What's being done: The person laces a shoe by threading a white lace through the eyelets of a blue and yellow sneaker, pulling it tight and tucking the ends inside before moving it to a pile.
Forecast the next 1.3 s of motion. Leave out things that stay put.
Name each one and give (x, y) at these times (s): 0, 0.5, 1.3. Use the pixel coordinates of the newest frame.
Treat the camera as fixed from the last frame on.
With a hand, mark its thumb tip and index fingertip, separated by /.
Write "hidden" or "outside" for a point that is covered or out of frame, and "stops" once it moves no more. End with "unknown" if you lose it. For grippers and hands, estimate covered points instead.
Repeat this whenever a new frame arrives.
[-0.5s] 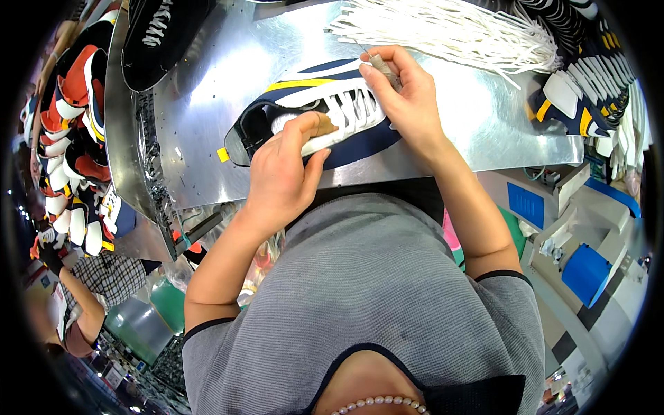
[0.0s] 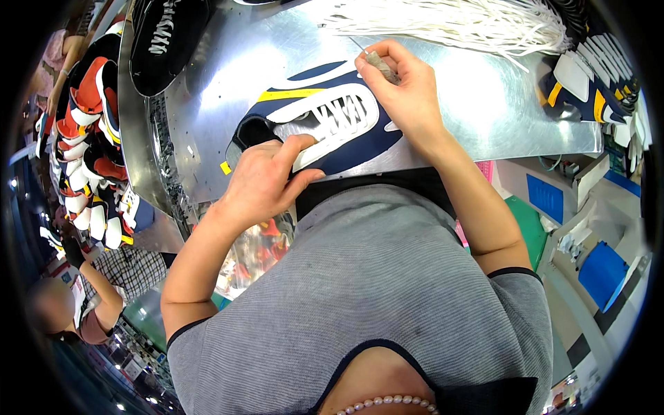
navy and yellow sneaker upper with white lace: (316, 119) (315, 90) (316, 74)
small lacing awl with wrapped handle: (378, 63) (372, 106) (373, 73)
left hand: (315, 175)/(305, 143) (301, 116)/(293, 86) (313, 108)/(312, 91)
right hand: (358, 64)/(363, 62) (384, 112)/(367, 100) (386, 85)/(375, 73)

